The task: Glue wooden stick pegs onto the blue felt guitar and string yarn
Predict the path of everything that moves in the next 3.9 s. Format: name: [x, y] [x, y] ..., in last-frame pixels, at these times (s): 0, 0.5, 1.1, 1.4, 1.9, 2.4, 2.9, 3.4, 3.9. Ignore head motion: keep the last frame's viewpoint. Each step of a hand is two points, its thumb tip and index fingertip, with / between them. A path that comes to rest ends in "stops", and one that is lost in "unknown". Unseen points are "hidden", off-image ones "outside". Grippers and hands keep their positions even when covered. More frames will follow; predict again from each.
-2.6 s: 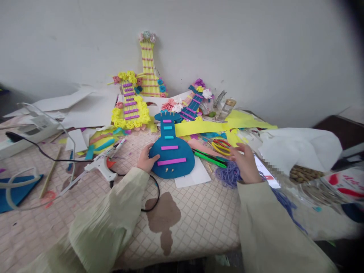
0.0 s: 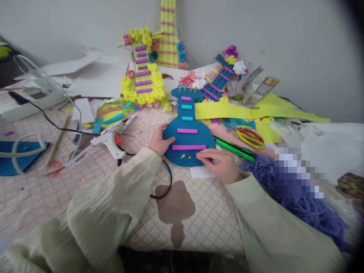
small wooden stick peg: [197, 157] [197, 157] [196, 157] [196, 157] [197, 156] [196, 156] [216, 149] [233, 145] [223, 148]
left hand: [175, 139]/[170, 125] [175, 139]/[170, 126] [175, 139]/[170, 126] [174, 139]/[169, 126] [175, 138]/[169, 125] [172, 133]/[163, 120] [171, 127]/[165, 120] [205, 162]/[201, 136] [201, 154]/[190, 133]
right hand: [201, 157]/[195, 158] [200, 157]/[196, 159] [199, 158]/[196, 162] [198, 157]/[196, 162] [199, 156]/[198, 158] [197, 161]/[194, 159] [219, 144]/[215, 148] [243, 140]/[233, 144] [232, 148]/[229, 146]

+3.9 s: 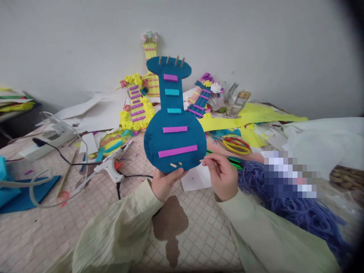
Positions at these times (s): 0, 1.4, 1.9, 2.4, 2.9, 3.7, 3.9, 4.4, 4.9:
small wooden stick peg: [202, 161] [187, 164] [186, 164] [185, 164] [185, 163] [184, 164] [182, 162] [176, 157] [14, 192]
left hand: [184, 169]/[175, 151] [182, 170]/[182, 169] [183, 171]/[181, 176] [181, 169]/[182, 168] [181, 168]/[182, 165] [182, 167]/[179, 163] [179, 165]/[175, 158] [172, 162]/[164, 149] outside
right hand: [209, 160]/[206, 158] [189, 166]/[185, 168] [188, 166]/[185, 171] [186, 164]/[184, 164] [188, 166]/[184, 164] [188, 167]/[184, 165] [197, 162]/[194, 165] [208, 151]/[209, 149] [137, 159]/[145, 167]

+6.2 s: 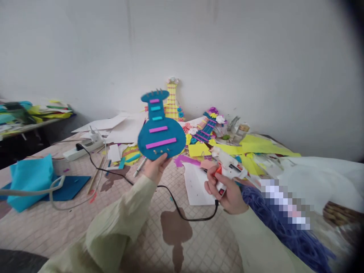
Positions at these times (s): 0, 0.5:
small wooden stick peg: [168, 150] [179, 163]
white hot glue gun: [227, 165] [223, 176]
left hand: [167, 154]/[161, 148] [179, 167]/[172, 160]

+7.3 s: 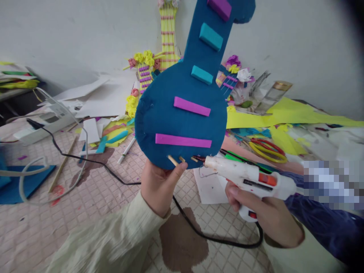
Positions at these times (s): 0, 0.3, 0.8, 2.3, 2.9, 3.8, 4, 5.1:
white hot glue gun: [250, 179] [249, 180] [245, 176] [248, 173] [244, 172] [243, 172] [243, 171] [256, 169]
right hand: [229, 186]/[233, 199] [228, 186]/[234, 200] [226, 185]/[237, 205] [230, 184]/[237, 206] [227, 183]/[234, 206] [228, 181]/[237, 209] [228, 181]/[237, 208] [237, 178]/[239, 199]

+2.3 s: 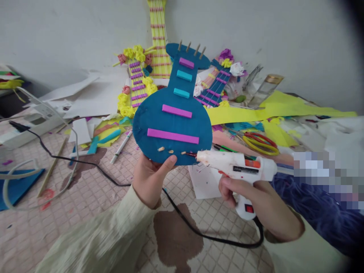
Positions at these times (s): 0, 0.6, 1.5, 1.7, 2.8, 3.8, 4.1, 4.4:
small wooden stick peg: [184, 153] [183, 152] [184, 153] [184, 153] [185, 156] [180, 176] stops
white hot glue gun: [239, 166] [235, 166] [234, 165] [234, 165] [247, 161] [244, 175] [240, 176] [240, 176]
left hand: [176, 156]/[163, 140] [177, 155]/[167, 143] [179, 156]/[168, 143] [178, 156]/[166, 142] [176, 154]/[170, 142] [176, 166]/[177, 159] stops
right hand: [222, 178]/[229, 199] [219, 177]/[226, 199] [219, 175]/[229, 202] [219, 175]/[229, 201] [228, 171]/[231, 193] [225, 190]/[235, 212] [222, 191]/[231, 210] [225, 193]/[236, 214]

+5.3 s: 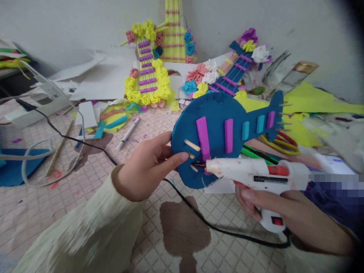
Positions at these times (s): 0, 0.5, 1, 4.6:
small wooden stick peg: [194, 168] [194, 168] [193, 166] [203, 150]
white hot glue gun: [260, 175] [260, 175] [259, 175] [275, 181]
left hand: [192, 159]/[192, 147] [192, 159]/[192, 146] [191, 154]/[189, 144] [190, 148]/[177, 123]
right hand: [237, 189]/[241, 202] [238, 189]/[248, 208] [236, 188]/[255, 215] [250, 191]/[251, 209]

